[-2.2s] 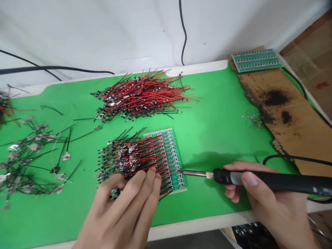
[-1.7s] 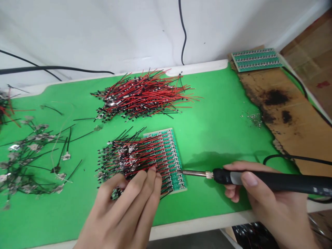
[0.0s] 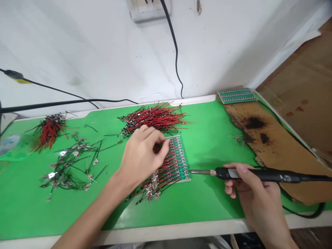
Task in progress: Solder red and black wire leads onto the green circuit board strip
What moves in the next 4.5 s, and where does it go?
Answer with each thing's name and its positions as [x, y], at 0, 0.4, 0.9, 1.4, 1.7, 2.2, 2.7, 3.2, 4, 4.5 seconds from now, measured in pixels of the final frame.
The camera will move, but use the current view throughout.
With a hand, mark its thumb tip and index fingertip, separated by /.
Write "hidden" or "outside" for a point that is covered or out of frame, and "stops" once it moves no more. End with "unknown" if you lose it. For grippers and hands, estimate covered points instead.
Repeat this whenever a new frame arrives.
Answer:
black soldering iron: [252, 174] [262, 176] [261, 178] [252, 174] [250, 170] [249, 170] [251, 172] stops
left hand: [168, 142]/[164, 147] [159, 142]/[157, 148] [137, 167]/[141, 164] [163, 165]/[166, 166] [161, 162]/[165, 166] [166, 161]/[166, 165] [165, 172]/[174, 164] [167, 176]/[172, 171] stops
right hand: [233, 165]/[223, 169] [251, 162]/[242, 168] [252, 164]/[244, 170] [237, 164]/[224, 167] [232, 163]/[221, 166] [231, 162]/[220, 167] [226, 166]/[221, 166] [224, 165]/[218, 167] stops

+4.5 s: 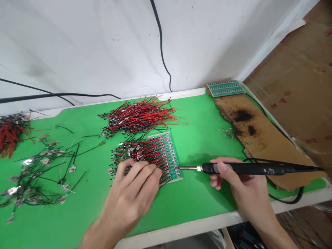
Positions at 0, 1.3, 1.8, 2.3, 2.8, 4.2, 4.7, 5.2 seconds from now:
left hand: [157, 176]/[162, 173] [158, 178]/[162, 174] [159, 178]/[162, 174] [158, 177]/[162, 173] [157, 176]/[162, 174] [154, 186]/[158, 175] stops

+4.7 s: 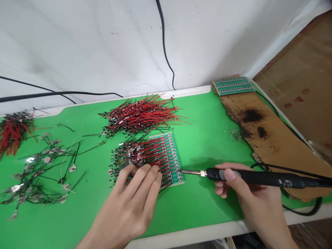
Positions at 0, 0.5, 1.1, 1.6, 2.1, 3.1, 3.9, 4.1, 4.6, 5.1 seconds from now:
black soldering iron: [251, 177] [251, 177] [251, 178] [252, 177] [260, 178] [256, 178] [253, 178] [252, 178] [255, 179] [252, 181]
red and black wire lead with small metal component: hidden hidden hidden hidden hidden hidden [87, 121] [92, 126] [148, 159] [136, 159]
left hand: [154, 191]/[159, 176] [154, 192]/[160, 176] [157, 192]/[161, 176] [157, 190]/[161, 175] [158, 188]/[161, 177] [121, 134]/[125, 129] [90, 115]/[91, 119] [96, 125]/[95, 128] [144, 163]/[151, 164] [140, 148]/[141, 148]
right hand: [223, 167]/[216, 168] [222, 169]/[216, 169] [222, 169]/[215, 169] [225, 170]/[218, 170] [231, 169]/[223, 169] [236, 171]/[230, 167] [233, 171]/[229, 168] [233, 173]/[229, 169] [232, 173]/[222, 174] [234, 173]/[226, 174]

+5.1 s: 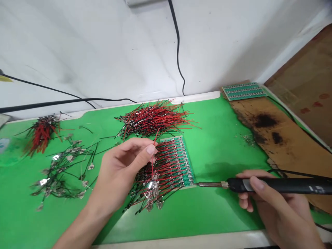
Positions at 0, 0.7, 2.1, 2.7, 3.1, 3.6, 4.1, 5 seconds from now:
black soldering iron: [270, 185] [240, 199] [239, 199] [247, 206] [245, 204] [243, 201] [311, 194] [278, 189]
red and black wire lead with small metal component: [153, 158] [221, 168] [224, 177] [228, 178] [228, 177] [229, 174] [204, 170] [176, 178]
left hand: [158, 147]/[157, 148] [250, 156]/[221, 154] [237, 193]/[224, 196] [251, 213]/[229, 197] [250, 199]/[230, 184] [265, 165]/[243, 154] [193, 168]/[212, 172] [166, 188]/[176, 180]
right hand: [249, 176]/[240, 178] [223, 191]/[211, 189] [221, 200]/[212, 199] [227, 209]/[220, 209] [227, 207]/[217, 206] [223, 200]/[214, 201] [277, 186]/[254, 184] [252, 180]/[237, 176]

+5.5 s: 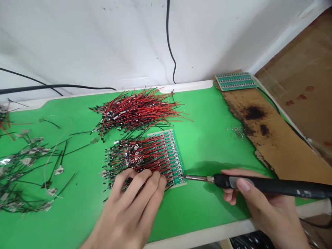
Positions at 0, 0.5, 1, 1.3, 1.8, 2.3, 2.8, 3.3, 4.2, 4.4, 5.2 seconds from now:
left hand: [151, 195]/[166, 182] [151, 195]/[166, 183] [148, 195]/[165, 184] [150, 193]/[164, 184] [157, 190]/[164, 183] [155, 191]/[164, 184] [156, 191]/[165, 183] [155, 191]/[166, 182] [152, 195]/[165, 183] [154, 193]/[166, 184] [156, 191]/[166, 182]

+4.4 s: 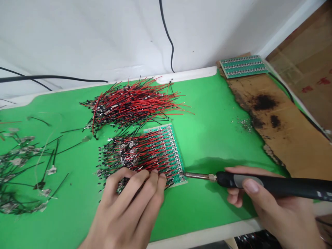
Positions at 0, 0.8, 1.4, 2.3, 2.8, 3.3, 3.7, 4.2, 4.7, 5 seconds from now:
black soldering iron: [268, 185] [268, 185] [268, 185] [268, 184] [269, 185] [280, 182] [286, 183] [287, 184] [294, 190] [294, 187]
red and black wire lead with small metal component: [166, 176] [167, 176] [167, 176] [167, 176] [167, 175] [167, 178] [168, 182] [161, 209] stops
left hand: [151, 194]/[164, 183] [153, 191]/[164, 182] [153, 191]/[164, 181] [153, 191]/[164, 182] [152, 191]/[165, 182] [156, 186]/[165, 181] [160, 184]/[165, 184] [154, 182]/[160, 179] [139, 114]/[141, 111] [144, 103]/[143, 108]
right hand: [237, 180]/[225, 173] [235, 179]/[226, 171] [236, 179]/[226, 171] [239, 178]/[224, 171] [241, 179]/[227, 174] [256, 172]/[239, 167] [259, 172]/[238, 167] [257, 177]/[244, 174] [264, 180]/[246, 180] [260, 178]/[241, 177]

